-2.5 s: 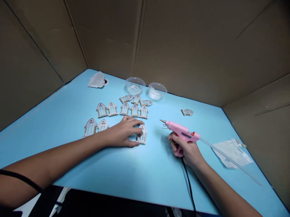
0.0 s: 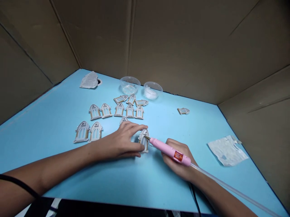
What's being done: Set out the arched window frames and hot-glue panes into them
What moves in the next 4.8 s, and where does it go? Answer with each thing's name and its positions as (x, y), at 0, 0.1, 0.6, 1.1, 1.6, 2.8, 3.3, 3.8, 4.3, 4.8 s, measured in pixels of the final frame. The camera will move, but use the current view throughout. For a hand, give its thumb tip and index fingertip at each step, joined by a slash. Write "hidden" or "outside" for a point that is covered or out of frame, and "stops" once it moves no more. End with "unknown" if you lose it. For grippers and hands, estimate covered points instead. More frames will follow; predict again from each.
pink hot glue gun: (171, 151) (171, 151) (172, 151) (171, 150) (180, 130) stops
arched wooden window frame: (143, 141) (143, 141) (144, 141) (143, 141) (140, 140) (144, 153) stops
left hand: (140, 155)/(141, 150) (140, 155)/(141, 150) (139, 155)/(141, 150) (140, 153)/(141, 149) (139, 152)/(141, 144) (130, 134)/(140, 135) (137, 135)/(135, 138) (139, 137)/(138, 141) (137, 139)/(140, 139) (141, 146)/(140, 148)
right hand: (165, 152)/(173, 159) (165, 151)/(173, 159) (165, 152)/(174, 159) (165, 151)/(172, 159) (169, 134)/(167, 138) stops

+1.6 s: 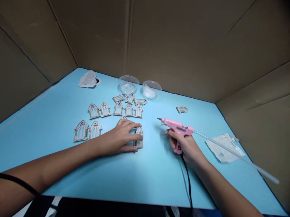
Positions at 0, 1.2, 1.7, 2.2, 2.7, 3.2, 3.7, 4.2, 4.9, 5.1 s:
arched wooden window frame: (139, 138) (142, 150) (142, 150) (142, 150) (142, 150) (145, 150) (144, 151) (144, 150) (141, 148) (141, 149)
left hand: (137, 150)/(140, 142) (128, 133)/(139, 133) (135, 133)/(133, 136) (137, 135)/(136, 139) (136, 137)/(139, 138) (139, 145)/(139, 146) (135, 129)/(133, 132) (137, 146)/(144, 138) (134, 164)/(139, 142) (134, 160)/(139, 146)

